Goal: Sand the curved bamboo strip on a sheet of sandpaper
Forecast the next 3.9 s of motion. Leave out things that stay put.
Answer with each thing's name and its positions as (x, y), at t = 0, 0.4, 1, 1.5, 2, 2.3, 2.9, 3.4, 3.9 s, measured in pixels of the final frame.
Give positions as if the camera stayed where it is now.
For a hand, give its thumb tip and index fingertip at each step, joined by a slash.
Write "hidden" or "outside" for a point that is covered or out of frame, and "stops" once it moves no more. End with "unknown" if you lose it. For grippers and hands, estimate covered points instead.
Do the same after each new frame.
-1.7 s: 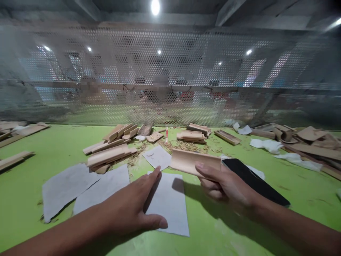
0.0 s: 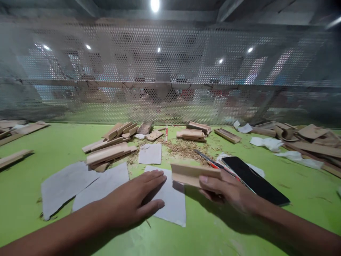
curved bamboo strip: (196, 176) (191, 198) (197, 204) (197, 230) (198, 210) (199, 210) (201, 211) (209, 166) (212, 170)
left hand: (162, 205)/(168, 178) (169, 217)/(169, 179) (166, 216)/(170, 180) (166, 216)/(171, 181) (166, 218)/(169, 180) stops
right hand: (198, 178)/(203, 195) (197, 208)/(179, 200) (201, 221)/(184, 211) (206, 217)/(181, 200) (204, 204)/(182, 191) (200, 202)/(182, 190) (201, 213)/(183, 201) (213, 168)/(239, 197) (216, 165)/(217, 186)

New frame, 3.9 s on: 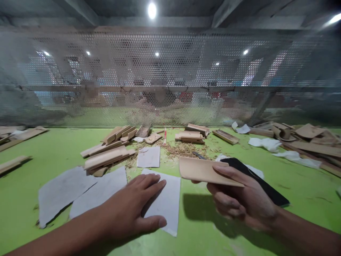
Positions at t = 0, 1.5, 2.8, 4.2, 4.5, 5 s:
curved bamboo strip: (208, 172) (199, 207) (207, 173) (202, 184) (196, 194) (198, 220)
left hand: (164, 225)/(168, 182) (162, 224)/(167, 183) (155, 210)/(167, 196) (162, 219)/(168, 185) (164, 224)/(169, 187) (164, 225)/(170, 188)
right hand: (212, 167)/(213, 188) (204, 232)/(181, 220) (207, 168)/(216, 185) (197, 189)/(193, 190) (197, 208)/(179, 193) (198, 224)/(176, 208)

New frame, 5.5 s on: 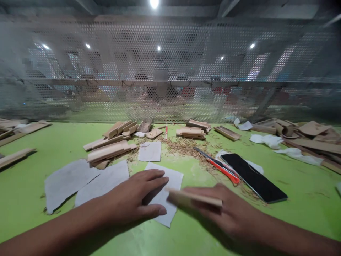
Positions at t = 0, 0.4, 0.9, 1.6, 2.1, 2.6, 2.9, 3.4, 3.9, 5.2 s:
curved bamboo strip: (194, 198) (196, 180) (193, 197) (200, 170) (215, 163) (208, 165) (193, 185) (193, 212) (193, 216) (193, 179)
left hand: (165, 213)/(170, 180) (165, 212)/(170, 179) (166, 213)/(169, 179) (166, 209)/(169, 178) (166, 207)/(170, 178) (165, 209)/(170, 179) (165, 208)/(170, 179) (163, 208)/(170, 179) (164, 208)/(169, 178) (165, 208)/(167, 169)
right hand: (190, 198)/(178, 199) (190, 190)/(180, 193) (189, 192)/(186, 202) (203, 170)/(216, 192) (222, 152)/(225, 184) (211, 162)/(216, 189) (196, 191)/(186, 188) (198, 206)/(188, 202) (197, 209)/(191, 213) (199, 196)/(188, 195)

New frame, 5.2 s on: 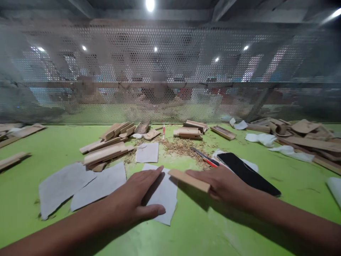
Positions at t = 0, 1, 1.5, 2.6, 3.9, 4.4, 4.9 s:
curved bamboo strip: (189, 181) (203, 164) (210, 168) (191, 187) (195, 188) (203, 162) (204, 164)
left hand: (163, 211)/(164, 171) (163, 214)/(166, 179) (163, 213)/(166, 179) (163, 212)/(166, 178) (167, 220)/(167, 179) (165, 219)/(165, 179) (165, 218)/(165, 179)
right hand: (195, 198)/(185, 198) (208, 161)/(224, 180) (214, 163)/(228, 187) (196, 189)/(182, 180) (201, 193)/(185, 184) (204, 160)/(222, 181) (210, 162)/(230, 189)

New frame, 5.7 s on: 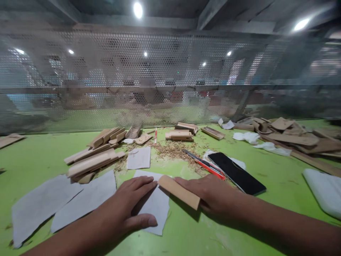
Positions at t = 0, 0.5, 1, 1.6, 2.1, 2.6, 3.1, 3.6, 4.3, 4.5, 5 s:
curved bamboo strip: (179, 192) (182, 209) (182, 215) (189, 175) (188, 177) (189, 175) (184, 188) (190, 170) (191, 166) stops
square sandpaper sheet: (150, 201) (151, 202) (150, 202) (148, 202) (148, 202) (148, 207) (152, 201) (143, 176) (142, 162) (145, 164) (147, 172)
left hand: (154, 222)/(157, 183) (153, 223)/(158, 183) (156, 225)/(158, 184) (156, 226)/(158, 184) (156, 226)/(157, 184) (155, 244)/(160, 188) (156, 221)/(159, 178) (137, 188)/(138, 179) (138, 174)/(140, 175) (138, 175)/(139, 179) (134, 182)/(134, 188)
right hand: (187, 197)/(171, 183) (191, 208)/(171, 191) (191, 219)/(174, 213) (189, 174)/(207, 191) (186, 175)/(205, 195) (186, 177)/(202, 195) (183, 185)/(175, 198) (193, 166)/(172, 181) (194, 163)/(177, 179) (194, 163)/(178, 181) (192, 163)/(181, 181)

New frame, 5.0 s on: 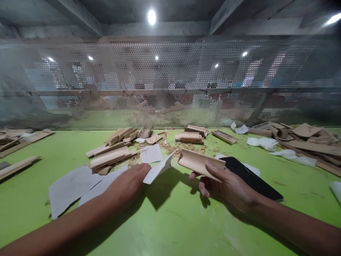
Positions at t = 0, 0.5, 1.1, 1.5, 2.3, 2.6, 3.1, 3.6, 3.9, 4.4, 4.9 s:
curved bamboo strip: (201, 164) (204, 161) (207, 157) (206, 158) (205, 158) (205, 159) (208, 159) (201, 173) (194, 194) (198, 202) (196, 175)
square sandpaper sheet: (159, 168) (154, 160) (161, 231) (158, 220) (154, 205) (162, 191) (168, 201) (169, 204) stops
left hand: (147, 176)/(147, 181) (141, 179)/(154, 156) (142, 218)/(165, 207) (141, 236)/(171, 214) (140, 220)/(164, 195) (149, 204)/(169, 186) (179, 239)/(176, 200) (169, 223)/(169, 183) (167, 224)/(168, 182) stops
right hand: (203, 162)/(191, 178) (202, 160)/(197, 174) (206, 156)/(201, 169) (205, 156)/(200, 170) (203, 156)/(200, 169) (204, 157)/(199, 171) (211, 158)/(212, 184) (198, 176)/(196, 190) (195, 194)/(179, 198) (199, 200)/(185, 203) (195, 185)/(188, 183)

